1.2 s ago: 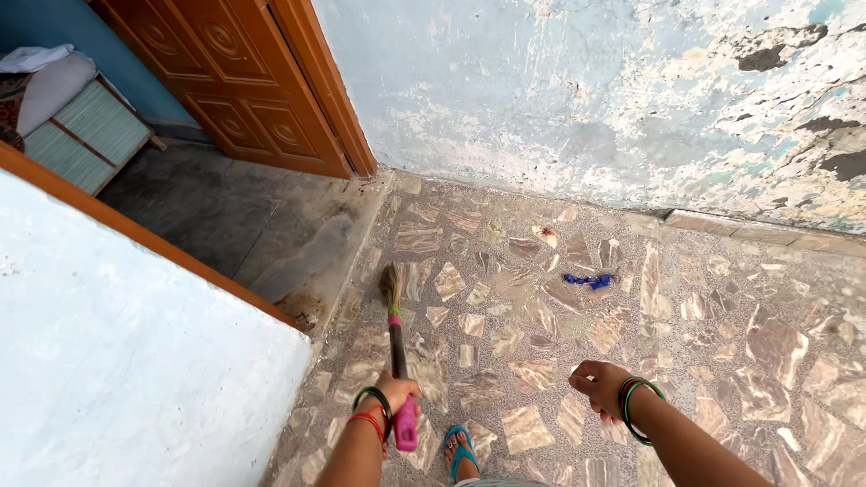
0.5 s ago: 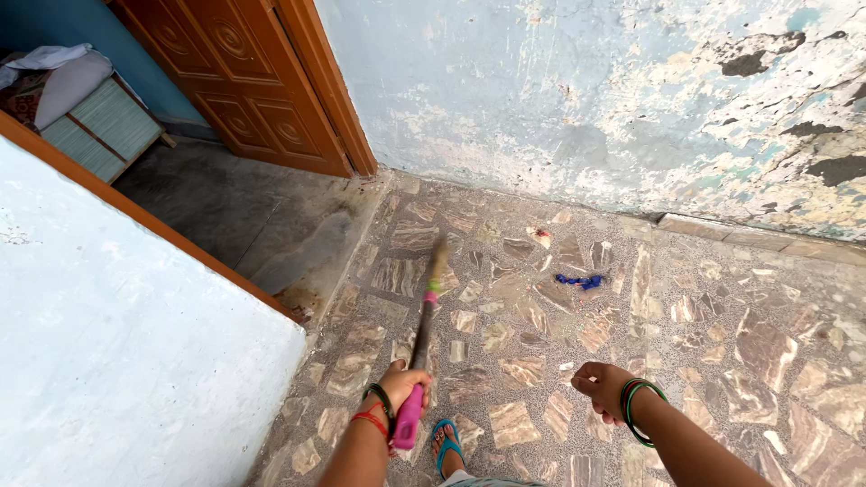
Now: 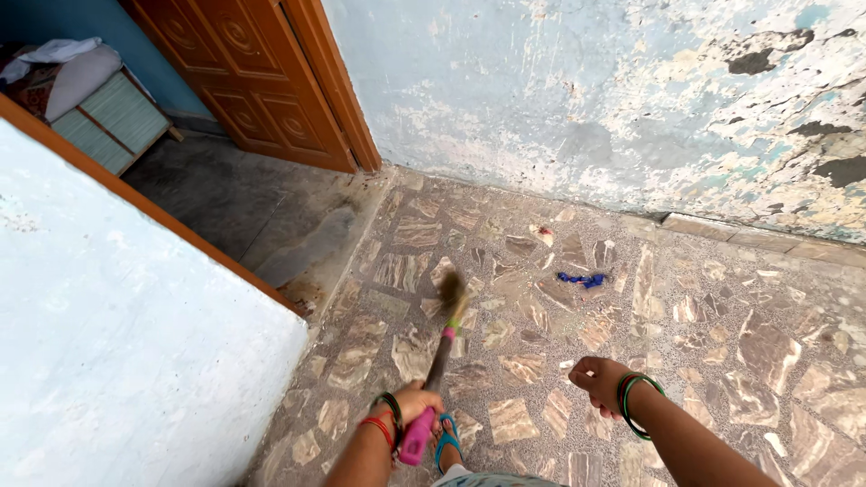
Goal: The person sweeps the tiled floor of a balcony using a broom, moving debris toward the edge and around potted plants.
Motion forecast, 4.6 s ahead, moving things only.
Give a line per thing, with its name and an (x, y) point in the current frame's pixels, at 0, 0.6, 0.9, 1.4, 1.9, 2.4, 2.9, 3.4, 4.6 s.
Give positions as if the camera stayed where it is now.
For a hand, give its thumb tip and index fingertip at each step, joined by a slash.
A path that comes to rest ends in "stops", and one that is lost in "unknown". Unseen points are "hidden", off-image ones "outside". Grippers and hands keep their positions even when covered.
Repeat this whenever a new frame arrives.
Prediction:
grass broom with pink handle: (442, 354) (424, 336) (399, 372) (455, 318) (424, 294) (436, 269) (423, 350) outside outside
left hand: (440, 408)/(435, 394) (448, 373)/(445, 375) (436, 395)/(428, 396) (455, 366)/(446, 353) (426, 337)/(421, 321) (427, 315)/(427, 308) (454, 386)/(446, 388) outside outside
right hand: (572, 376)/(574, 383) (574, 381)/(577, 387) (576, 385)/(579, 393) (578, 373)/(581, 380) (553, 349)/(556, 356) (517, 318)/(522, 326) (565, 315)/(572, 321) (562, 398)/(564, 397) (750, 443)/(746, 443)

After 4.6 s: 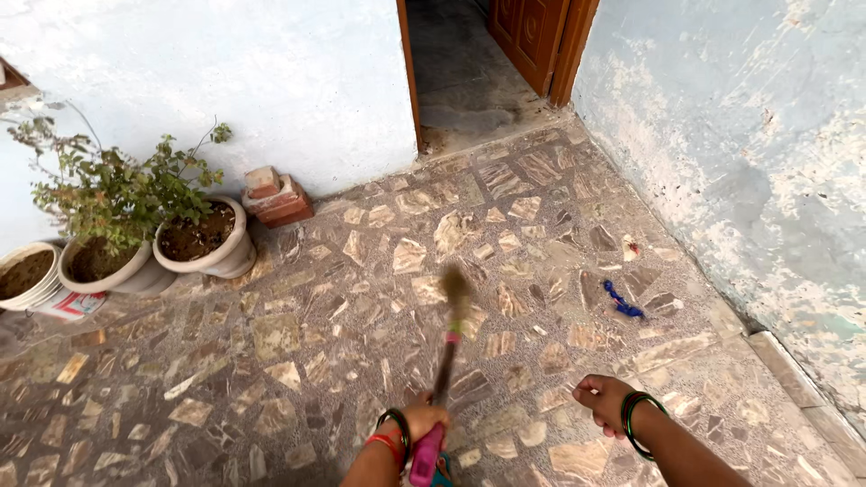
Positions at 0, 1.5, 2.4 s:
grass broom with pink handle: (447, 364) (528, 380) (442, 433)
left hand: (447, 419)/(441, 397) (556, 448)/(506, 416) (495, 471)/(476, 462)
right hand: (575, 392)/(575, 399) (619, 441)/(617, 447) (591, 437)/(592, 443)

